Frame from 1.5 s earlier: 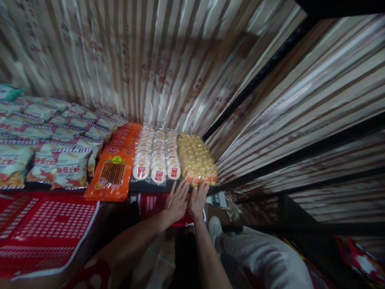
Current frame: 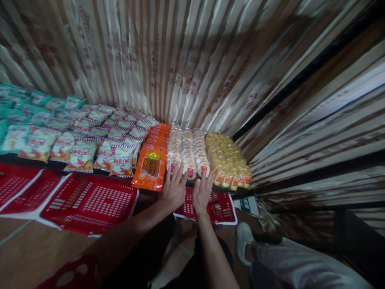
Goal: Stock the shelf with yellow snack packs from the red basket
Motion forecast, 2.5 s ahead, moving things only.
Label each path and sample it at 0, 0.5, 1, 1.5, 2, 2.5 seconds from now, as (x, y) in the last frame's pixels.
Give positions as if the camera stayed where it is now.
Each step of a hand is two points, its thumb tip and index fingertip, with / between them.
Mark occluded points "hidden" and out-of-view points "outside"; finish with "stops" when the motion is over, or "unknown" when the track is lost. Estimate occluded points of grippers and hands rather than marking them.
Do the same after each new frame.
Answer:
red plastic basket with white handles: (89, 204) (89, 204) (89, 204) (89, 204) (86, 197) (86, 197)
left hand: (186, 186)/(188, 172) (163, 180)/(164, 168) (150, 190)/(152, 176) (121, 215)/(127, 199) (58, 255)/(72, 233) (5, 261)/(29, 247)
right hand: (199, 181)/(205, 170) (176, 175)/(181, 166) (154, 190)/(162, 178) (116, 216)/(131, 198) (73, 237)/(89, 221) (56, 256)/(69, 240)

